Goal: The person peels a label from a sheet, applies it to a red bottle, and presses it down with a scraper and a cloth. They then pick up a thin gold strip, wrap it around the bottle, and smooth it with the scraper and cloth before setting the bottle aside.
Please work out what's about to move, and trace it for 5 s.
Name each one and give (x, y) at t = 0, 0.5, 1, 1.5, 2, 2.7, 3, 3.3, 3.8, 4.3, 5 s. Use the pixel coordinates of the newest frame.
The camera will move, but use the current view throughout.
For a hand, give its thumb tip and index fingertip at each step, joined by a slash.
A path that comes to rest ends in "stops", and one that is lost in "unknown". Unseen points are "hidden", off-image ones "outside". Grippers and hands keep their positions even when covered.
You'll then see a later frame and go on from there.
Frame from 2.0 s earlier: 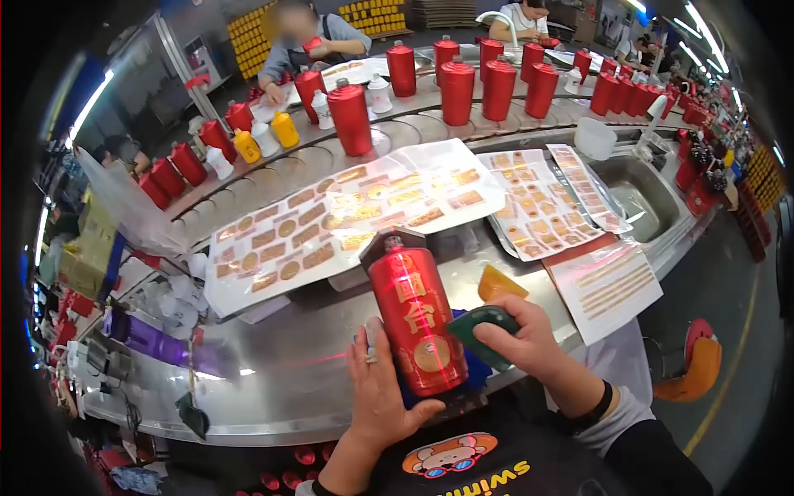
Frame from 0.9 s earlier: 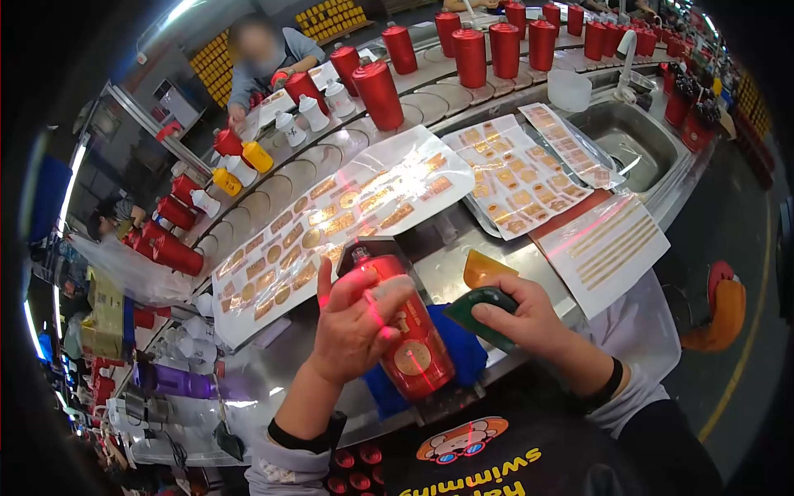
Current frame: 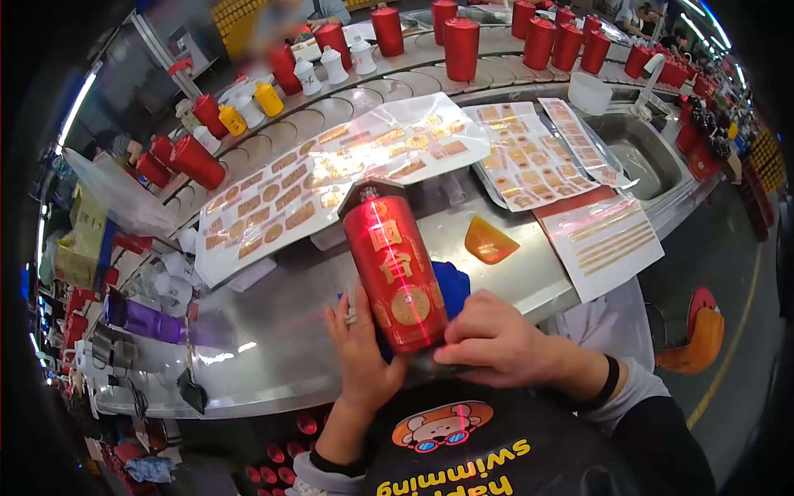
dark green scraper: (444, 360) (450, 290) (464, 285) (475, 288) (444, 339) (461, 294) (457, 294) (457, 296) (459, 296) (460, 295) (441, 291)
left hand: (420, 342)/(358, 290) (422, 343)/(386, 306) (429, 334)/(436, 291) (432, 339)/(414, 286) (422, 336)/(378, 289) (428, 344)/(418, 292) (437, 363)/(436, 326) (419, 364)/(417, 336) (416, 339)/(410, 300) (420, 360)/(384, 308) (427, 344)/(363, 293)
right hand: (449, 368)/(444, 353) (445, 283)/(450, 280) (461, 276)/(459, 273) (475, 277)/(472, 274) (455, 345)/(452, 327) (457, 288)/(457, 280) (457, 291)/(457, 283) (458, 289)/(457, 284) (458, 288)/(458, 285) (457, 285)/(457, 282) (442, 282)/(443, 268)

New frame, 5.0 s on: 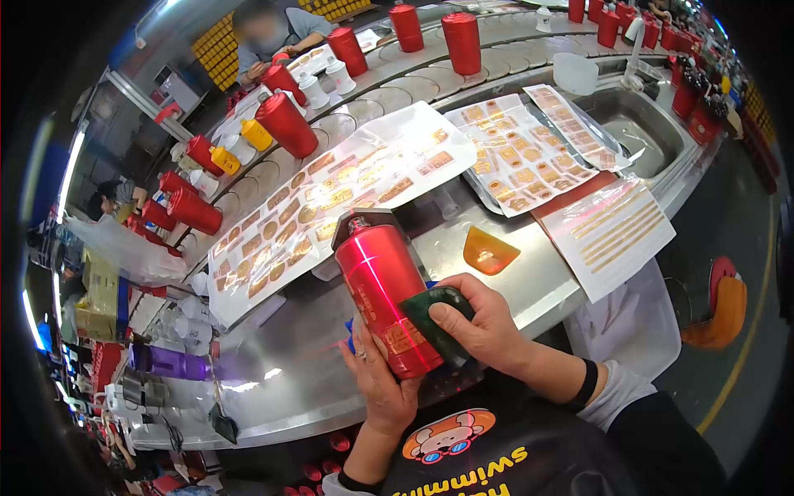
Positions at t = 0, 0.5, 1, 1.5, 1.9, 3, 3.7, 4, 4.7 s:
dark green scraper: (434, 317) (460, 304) (439, 354) (443, 355) (438, 357) (423, 362) (450, 328) (444, 325) (605, 230)
right hand: (433, 310)/(434, 293) (458, 299)/(461, 283) (464, 365)/(445, 361) (462, 368)/(449, 355) (449, 380)/(437, 367) (450, 375)/(431, 364) (441, 325)/(441, 313) (438, 316)/(441, 308) (606, 255)/(590, 242)

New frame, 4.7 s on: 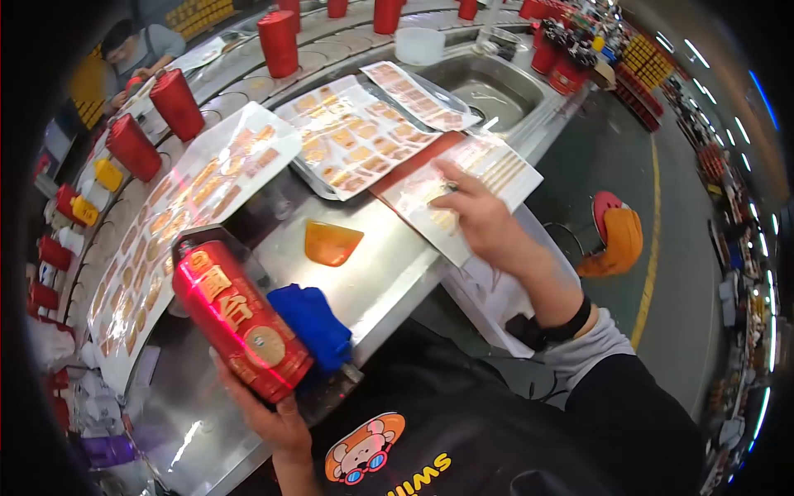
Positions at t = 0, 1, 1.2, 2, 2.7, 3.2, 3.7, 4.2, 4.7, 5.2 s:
red bottle with gold labels: (241, 317) (238, 318) (228, 324) (222, 331) (227, 326) stops
dark green scraper: (452, 187) hidden hidden (282, 338) (286, 331) (289, 327) (292, 324) (296, 324) (298, 329) (344, 331)
thin gold strip: (494, 196) (420, 235) (399, 247) (295, 387) (298, 378) (299, 376) (300, 375) (303, 374) (302, 375) (312, 367)
left hand: (285, 393)/(217, 356) (281, 384)/(211, 371) (290, 383)/(216, 372) (269, 403)/(264, 404) (267, 397)/(251, 393) (264, 396)/(247, 388) (266, 398)/(248, 389) (266, 394)/(248, 388) (280, 411)/(270, 422) (297, 408)/(290, 414)
right hand: (458, 214)/(436, 204) (476, 221)/(479, 217) (424, 268)/(424, 262) (300, 394)/(297, 383) (297, 382)/(301, 372) (300, 374)/(304, 364) (305, 374)/(308, 362) (306, 373)/(310, 360) (311, 376)/(318, 364) (328, 364)/(336, 353)

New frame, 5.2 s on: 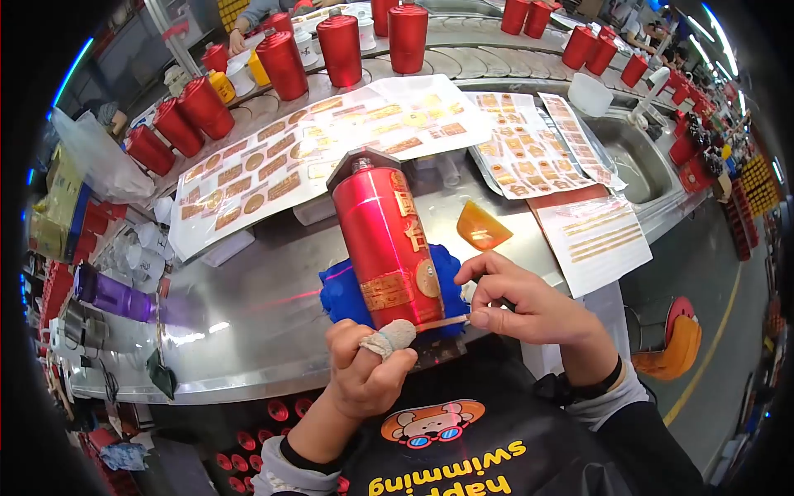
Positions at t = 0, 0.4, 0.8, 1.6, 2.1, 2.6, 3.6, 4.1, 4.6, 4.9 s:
dark green scraper: (502, 301) (500, 301) (496, 298) (496, 298) (491, 298) (486, 298) hidden hidden hidden hidden
left hand: (406, 353)/(410, 354) (424, 352)/(432, 353) (421, 353)/(432, 354) (419, 352)/(428, 351) (414, 350)/(422, 349) (417, 348)/(433, 347) (417, 346)/(433, 349) (411, 348)/(424, 351) (418, 345)/(433, 345) (425, 350)/(440, 349)
right hand: (475, 323)/(481, 318) (472, 321)/(479, 316) (470, 316)/(477, 314) (469, 315)/(476, 312) (464, 314)/(469, 311) (459, 315)/(469, 312) (454, 316)/(465, 311) (451, 319)/(462, 314) stops

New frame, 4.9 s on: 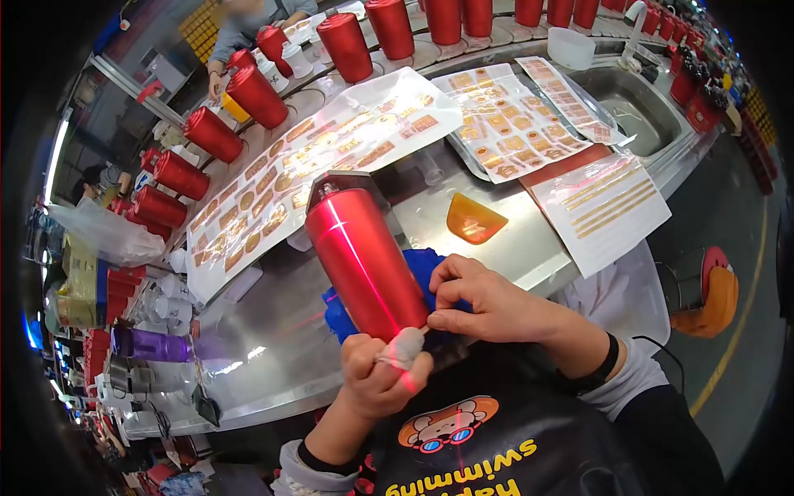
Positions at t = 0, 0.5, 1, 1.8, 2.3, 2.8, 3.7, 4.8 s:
thin gold strip: (422, 331) (422, 330) (405, 341) (400, 342) (399, 344) (421, 332) (399, 345) (399, 344)
left hand: (418, 360)/(429, 360) (415, 360)/(426, 355) (402, 335)/(369, 311) (402, 336)/(347, 292) (402, 334)/(346, 290) (410, 362)/(419, 364) (400, 336)/(372, 310) (408, 333)/(368, 308)
right hand: (432, 327)/(449, 319) (436, 327)/(448, 319) (444, 314)/(444, 304) (456, 321)/(432, 306) (458, 315)/(437, 300) (467, 308)/(446, 292) (457, 320)/(435, 303) (458, 318)/(438, 303)

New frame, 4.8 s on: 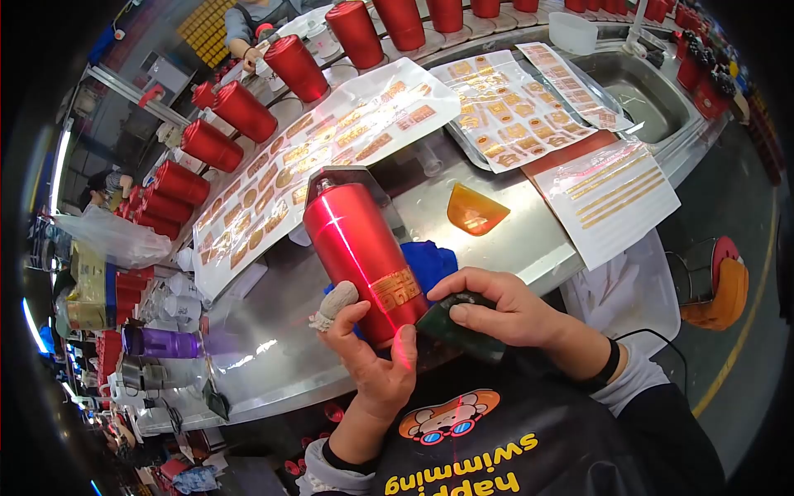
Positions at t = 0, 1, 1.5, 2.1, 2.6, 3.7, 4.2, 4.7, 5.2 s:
dark green scraper: (459, 324) (466, 304) (413, 347) (415, 342) (417, 342) (435, 332) hidden hidden hidden
left hand: (405, 328)/(362, 304) (383, 347)/(361, 326) (391, 336)/(350, 302) (400, 326)/(349, 289) (400, 336)/(339, 298) (396, 329)/(330, 287) (401, 333)/(327, 286) (394, 331)/(327, 286) (393, 330)/(329, 284)
right hand: (454, 314)/(433, 298) (466, 320)/(453, 299) (434, 356)/(428, 350) (434, 348)/(424, 345) (445, 344)/(427, 345) (462, 333)/(446, 334) (632, 117)/(609, 108) (612, 120)/(634, 130) (633, 130)/(633, 124)

